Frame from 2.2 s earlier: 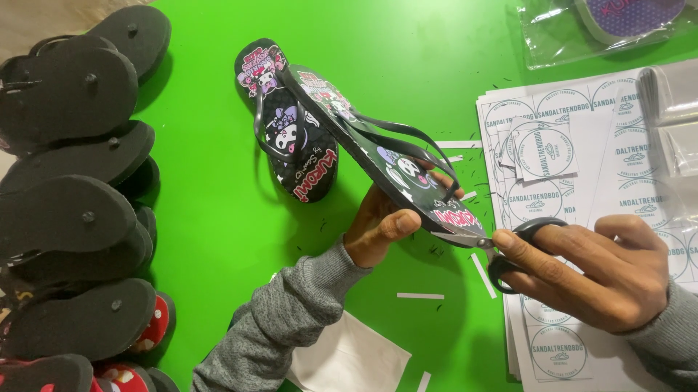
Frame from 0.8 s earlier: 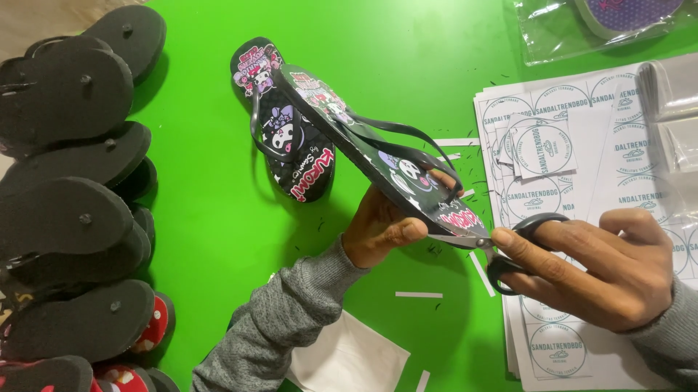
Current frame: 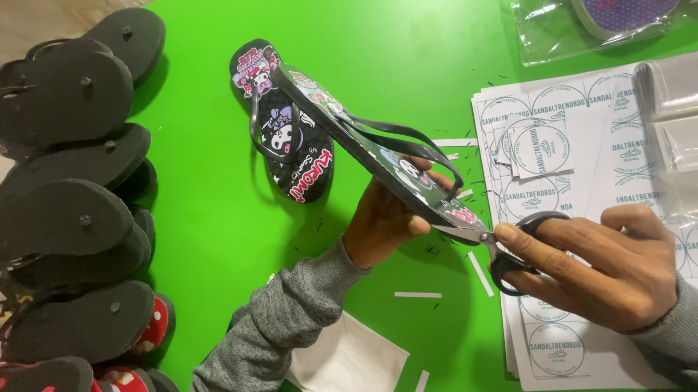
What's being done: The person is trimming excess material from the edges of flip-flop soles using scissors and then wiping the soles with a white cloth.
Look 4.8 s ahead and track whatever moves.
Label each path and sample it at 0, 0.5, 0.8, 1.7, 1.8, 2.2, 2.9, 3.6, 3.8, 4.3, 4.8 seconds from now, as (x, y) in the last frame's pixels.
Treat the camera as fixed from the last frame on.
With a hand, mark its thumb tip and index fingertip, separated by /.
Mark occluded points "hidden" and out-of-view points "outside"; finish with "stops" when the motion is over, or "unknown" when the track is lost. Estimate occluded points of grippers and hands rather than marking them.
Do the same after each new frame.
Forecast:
left hand: (422, 227)/(428, 168) (451, 248)/(427, 172) (457, 247)/(427, 171) (461, 251)/(430, 173) (461, 250)/(431, 172) (459, 248)/(429, 172) (462, 250)/(431, 173) (461, 247)/(432, 174) (461, 247)/(428, 172) (462, 249)/(428, 174) (467, 251)/(439, 186)

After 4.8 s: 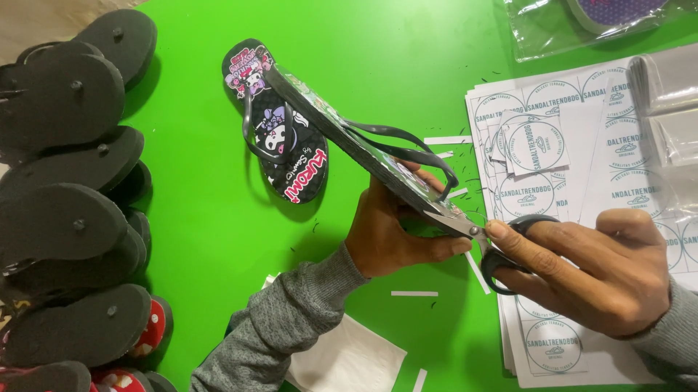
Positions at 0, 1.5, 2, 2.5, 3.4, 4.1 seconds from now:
black Kuromi print flip-flop: (369, 155) (377, 166) (379, 174) (382, 176) (387, 183) (363, 152)
black-handled scissors: (492, 243) (494, 253) (493, 255) (496, 258) (497, 261) (493, 238)
left hand: (461, 250)/(433, 185) (471, 263)/(430, 175) (472, 267)/(434, 183) (477, 270)/(446, 192) (478, 276)/(450, 197) (423, 226)/(404, 146)
right hand: (494, 260)/(496, 226) (499, 269)/(500, 233) (497, 271)/(501, 236) (501, 273)/(501, 239) (495, 285)/(502, 241) (499, 265)/(504, 219)

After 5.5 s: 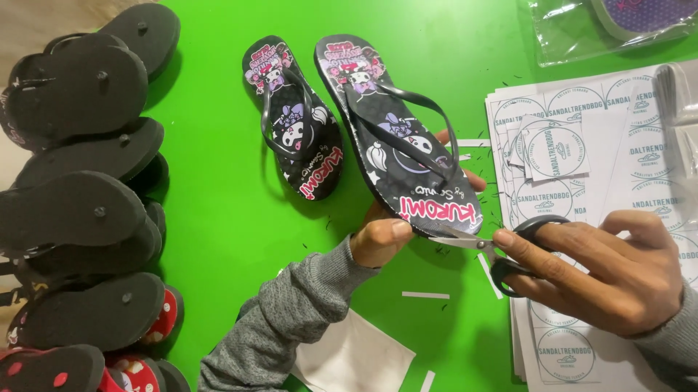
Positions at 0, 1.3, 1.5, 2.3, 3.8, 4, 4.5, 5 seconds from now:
black-handled scissors: (499, 248) (509, 238) stops
left hand: (411, 227)/(446, 137) (405, 208)/(420, 163) (409, 207)/(424, 160) (424, 206)/(427, 149) (421, 210)/(421, 150) (419, 211)/(420, 151) (424, 211)/(422, 150) (428, 210)/(425, 150)
right hand: (507, 268)/(502, 228) (515, 255)/(513, 219) (508, 254)/(514, 218) (509, 252)/(510, 220) (514, 252)/(515, 219) (511, 257)/(515, 221) (508, 259)/(511, 222) (510, 260)/(508, 220)

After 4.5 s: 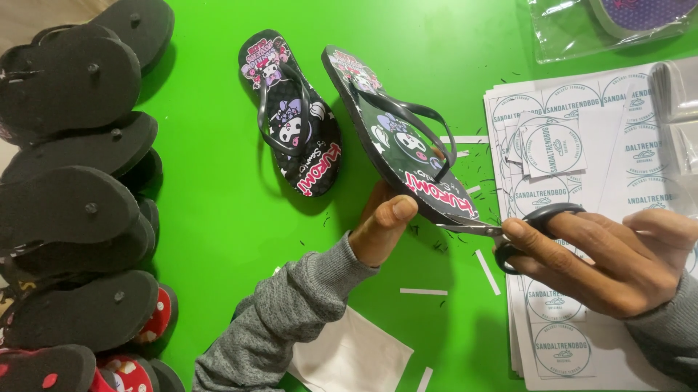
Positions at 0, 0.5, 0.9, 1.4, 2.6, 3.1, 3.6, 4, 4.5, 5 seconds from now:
left hand: (421, 205)/(420, 145) (425, 204)/(422, 145) (424, 206)/(422, 147) (431, 216)/(429, 150) (429, 224)/(429, 153) (412, 189)/(431, 143) (414, 188)/(430, 143) (416, 190)/(433, 146) (422, 195)/(432, 148) (423, 199)/(430, 146)

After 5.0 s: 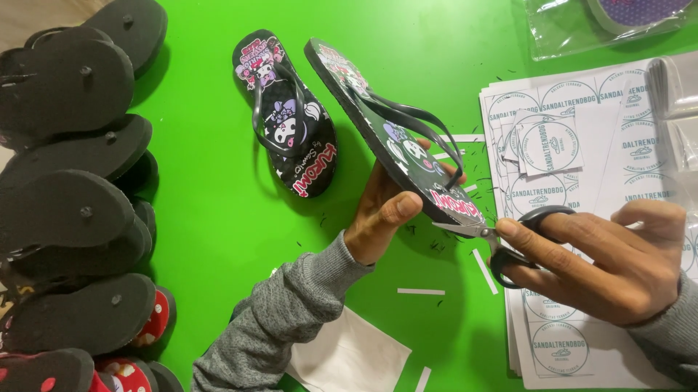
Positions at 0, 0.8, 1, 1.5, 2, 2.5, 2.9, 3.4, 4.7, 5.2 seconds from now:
left hand: (418, 201)/(426, 147) (421, 204)/(424, 150) (427, 209)/(427, 150) (427, 214)/(424, 151) (455, 241)/(426, 144) (467, 242)/(430, 149) (464, 244)/(431, 151) (462, 241)/(431, 147) (472, 247)/(437, 156) (476, 247)/(441, 167)
right hand: (501, 250)/(504, 217) (503, 257)/(505, 220) (493, 262)/(506, 222) (497, 261)/(508, 222) (505, 251)/(509, 215) (497, 255)/(506, 217) (498, 257)/(506, 217) (503, 251)/(506, 218) (497, 258)/(509, 217) (490, 261)/(508, 217)

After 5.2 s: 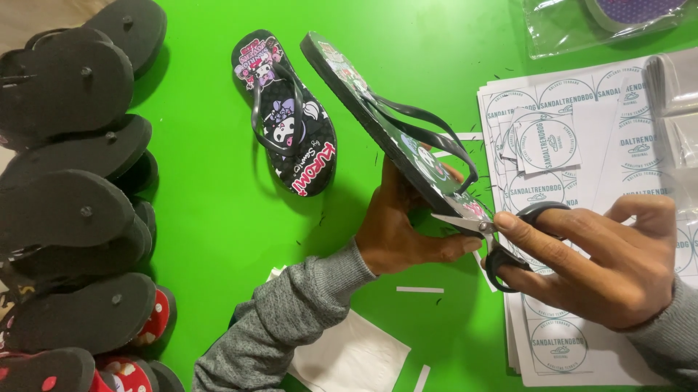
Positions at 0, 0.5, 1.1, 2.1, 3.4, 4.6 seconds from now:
black Kuromi print flip-flop: (396, 134) (394, 137) (395, 137) (394, 144) (423, 123) (407, 107)
black-handled scissors: (497, 234) (497, 236) (498, 238) (498, 242) (512, 210) (542, 195)
left hand: (474, 246)/(439, 166) (474, 249)/(440, 169) (476, 250)/(443, 170) (478, 250)/(429, 152) (450, 237)/(458, 200) (431, 198)/(431, 170)
right hand: (488, 260)/(506, 216) (490, 260)/(505, 220) (493, 267)/(506, 222) (492, 270)/(505, 225) (519, 232)/(517, 188) (524, 226)/(543, 164)

